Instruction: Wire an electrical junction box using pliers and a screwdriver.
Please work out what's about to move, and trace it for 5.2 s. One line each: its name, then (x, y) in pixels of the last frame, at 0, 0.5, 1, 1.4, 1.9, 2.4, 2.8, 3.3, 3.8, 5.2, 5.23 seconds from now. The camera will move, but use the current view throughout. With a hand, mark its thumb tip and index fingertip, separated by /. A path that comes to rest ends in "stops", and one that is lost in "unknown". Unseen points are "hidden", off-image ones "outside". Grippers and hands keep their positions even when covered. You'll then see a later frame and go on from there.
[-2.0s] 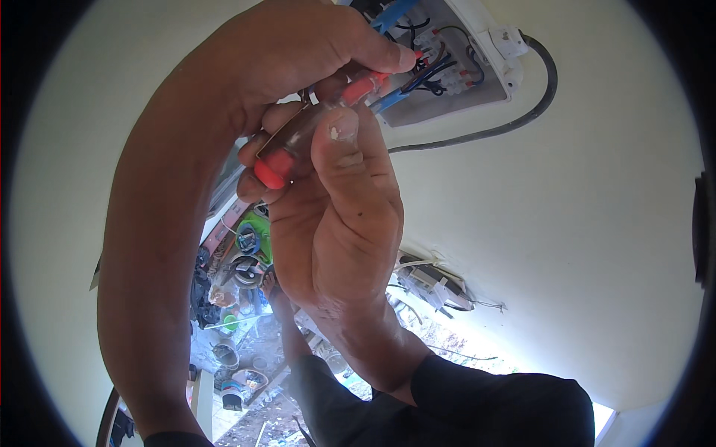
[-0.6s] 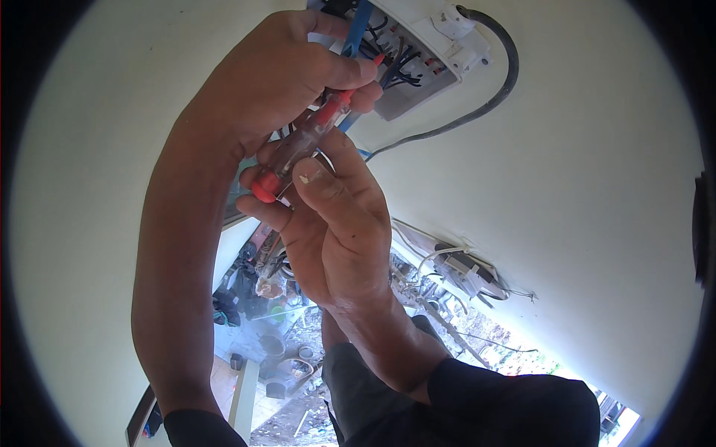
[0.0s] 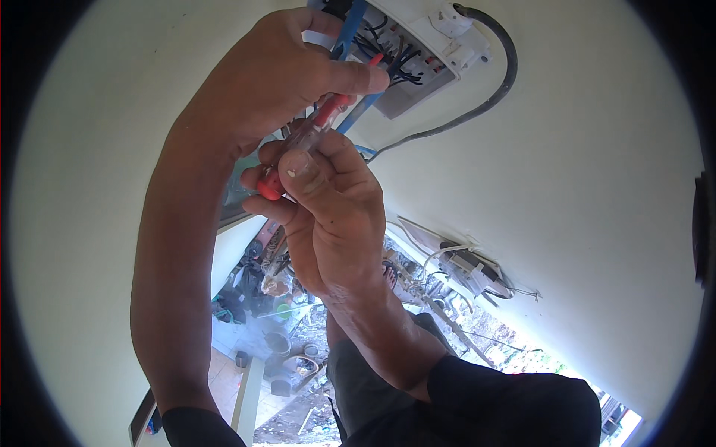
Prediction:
red tester screwdriver with clear handle: (324, 115) (322, 118) (326, 121) (334, 129) (330, 122) (335, 125) (372, 191) (395, 232) (406, 234) (399, 106) (401, 109)
blue-sheathed cable with black, blue and brown wires: (346, 39) (352, 41) (351, 40) (349, 41) (348, 40) (351, 38) (376, 34) (364, 43) (372, 51) (351, 60) (351, 60)
left hand: (383, 83)/(337, 38) (377, 73)/(342, 42) (383, 70)/(347, 40) (371, 71)/(337, 42) (379, 75)/(340, 42) (365, 61)/(341, 38) (385, 85)/(370, 53) (389, 72)/(374, 62) (385, 113)/(395, 95) (341, 97)/(334, 73) (342, 96)/(334, 74)
right hand: (296, 155)/(288, 125) (299, 156)/(293, 134) (302, 154)/(290, 128) (330, 136)/(304, 124) (304, 150)/(291, 121) (301, 133)/(290, 128) (344, 214)/(338, 217) (369, 262)/(369, 263) (372, 263)/(374, 259) (359, 133)/(360, 119) (358, 137)/(359, 121)

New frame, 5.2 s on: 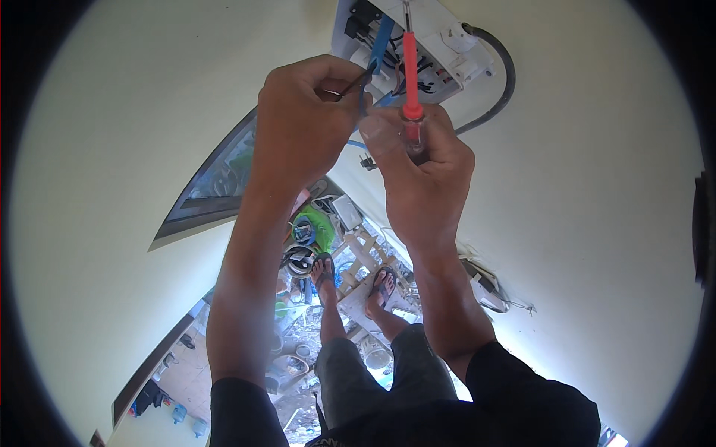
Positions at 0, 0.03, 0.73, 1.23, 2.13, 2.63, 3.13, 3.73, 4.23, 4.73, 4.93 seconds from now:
red tester screwdriver with clear handle: (413, 110) (414, 112) (410, 120) (426, 218) (437, 244) (444, 245) (440, 251) (438, 255) (434, 255) stops
blue-sheathed cable with black, blue and brown wires: (374, 65) (373, 66) (381, 62) (354, 41) (401, 55) (411, 61) (381, 49) (378, 48) (381, 40) (384, 37) (386, 36)
left hand: (361, 98)/(357, 76) (363, 97)/(357, 77) (372, 84)/(374, 70) (371, 40)/(358, 36) (408, 21)/(395, 31) (351, 46)/(365, 37) (385, 49)/(378, 51) (373, 32)/(363, 36) (350, 4)/(375, 17) (373, 41)/(395, 23) (365, 36)/(381, 15)
right hand: (375, 130)/(377, 118) (374, 133)/(376, 120) (351, 134)/(364, 145) (383, 221)/(381, 219) (397, 245)/(393, 245) (405, 249)/(400, 248) (407, 250)/(398, 253) (403, 258)/(396, 259) (399, 256)/(391, 258) unknown

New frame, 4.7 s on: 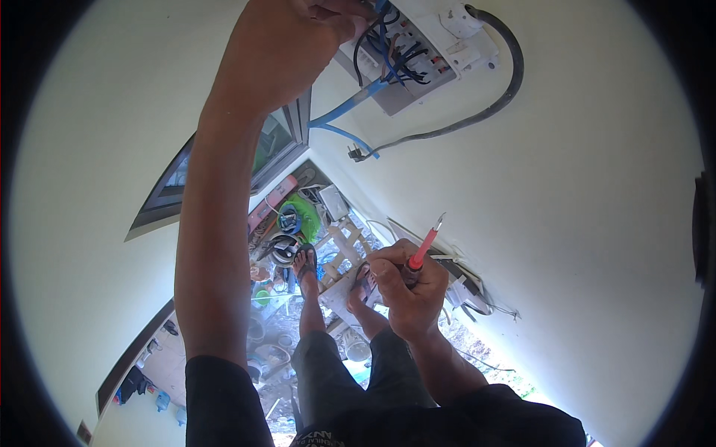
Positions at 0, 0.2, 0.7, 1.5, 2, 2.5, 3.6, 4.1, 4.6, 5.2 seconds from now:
red tester screwdriver with clear handle: (414, 260) (413, 260) (414, 263) (409, 269) (405, 259) (403, 262) (400, 263) (394, 271) stops
blue-sheathed cable with black, blue and brown wires: (376, 19) (379, 19) (388, 13) (387, 12) (380, 15) (394, 12) (437, 55) (401, 16) (409, 30) (418, 32)
left hand: (363, 23)/(389, 5) (354, 17)/outside (382, 23)/(384, 26) (358, 14)/(365, 11) (347, 26)/(357, 15) (370, 11)/outside (421, 62)/(420, 43) (388, 20)/(381, 4) (377, 27)/(388, 11) (382, 19)/(399, 19)

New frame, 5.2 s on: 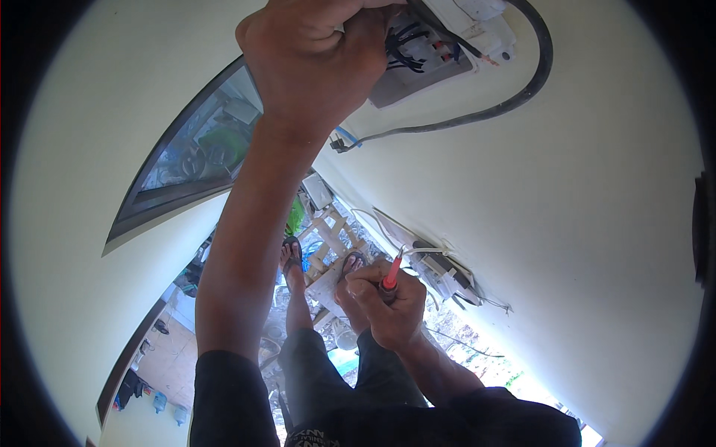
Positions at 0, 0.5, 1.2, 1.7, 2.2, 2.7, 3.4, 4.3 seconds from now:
red tester screwdriver with clear handle: (390, 280) (395, 277) (390, 279) (396, 282) (406, 281) (406, 285) (319, 183) (306, 109)
blue-sheathed cable with black, blue and brown wires: (423, 13) (437, 22) (440, 24) (430, 28) (441, 36) (406, 23) (408, 19) (426, 25)
left hand: outside (379, 2)/outside outside outside/(440, 0) outside (373, 5)/outside (367, 7)/(391, 1) (380, 28)/(381, 46)
right hand: (358, 282)/(354, 281) (363, 278)/(357, 278) (359, 279)/(355, 279) (369, 280)/(365, 281) (374, 280)/(370, 280) (373, 284)/(372, 282) (314, 216)/(301, 192) (279, 119)/(279, 111)

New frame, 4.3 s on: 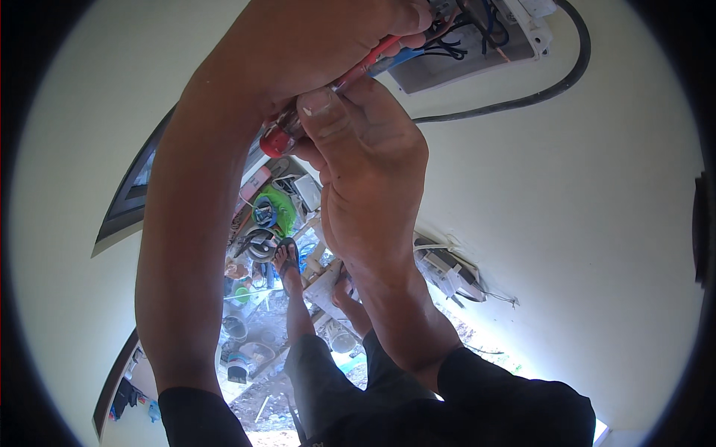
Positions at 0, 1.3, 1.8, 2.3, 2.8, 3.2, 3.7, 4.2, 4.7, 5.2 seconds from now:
red tester screwdriver with clear handle: (341, 84) (323, 39) (305, 50) (345, 74) (334, 59) (320, 43) (317, 34) (265, 72) (332, 23) (332, 26)
blue-sheathed cable with black, blue and brown wires: (464, 13) (435, 17) (438, 15) (446, 24) (445, 20) (436, 23) (425, 19) (430, 7) (413, 7) (425, 19)
left hand: (420, 11)/(416, 29) (387, 5)/(371, 19) (392, 24)/(365, 25) (395, 35)/(371, 29) (418, 50)/(386, 40) (398, 30)/(369, 29) (388, 10)/(371, 28) (386, 11)/(358, 25) (375, 1)/(370, 23) (395, 2)/(387, 16)
right hand: (312, 91)/(306, 86) (292, 59)/(296, 33) (259, 61)/(283, 26) (291, 58)/(296, 41) (268, 46)/(266, 53) (277, 38)/(271, 34) (292, 51)/(300, 20) (286, 29)/(269, 23) (300, 1)/(283, 1) (327, 17)/(302, 8)

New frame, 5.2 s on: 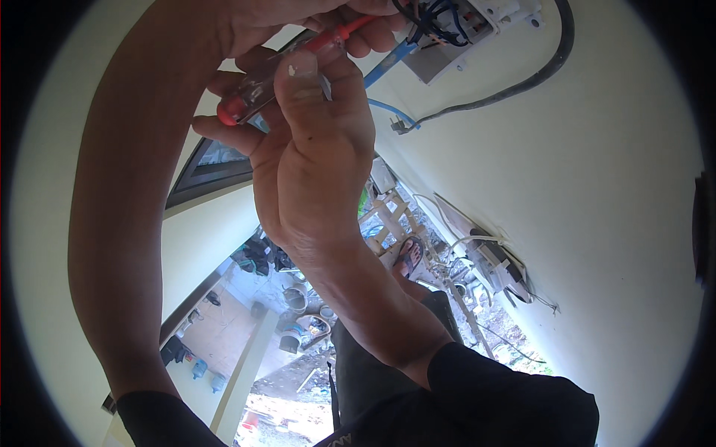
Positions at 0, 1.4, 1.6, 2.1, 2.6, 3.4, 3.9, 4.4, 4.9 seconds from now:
red tester screwdriver with clear handle: (313, 47) (316, 54) (316, 54) (321, 56) (326, 57) (416, 253) (423, 267) (476, 215) (458, 177)
blue-sheathed cable with black, blue and brown wires: (420, 13) (431, 22) (434, 23) (430, 21) (423, 19) (405, 9) (410, 10) (405, 6) (419, 3)
left hand: (383, 5)/(386, 17) (388, 1)/(397, 12) (378, 4)/(386, 13) (379, 0)/(377, 14) (371, 2)/(358, 17) outside outside (417, 47)/(412, 38) (421, 49)/(420, 36)
right hand: (300, 46)/(292, 34) (359, 36)/(319, 36) (378, 42)/(324, 38) (374, 46)/(326, 40) (368, 43)/(319, 40) (431, 257)/(400, 259) (435, 276)/(407, 277) (478, 240)/(453, 207) (467, 202)/(444, 178)

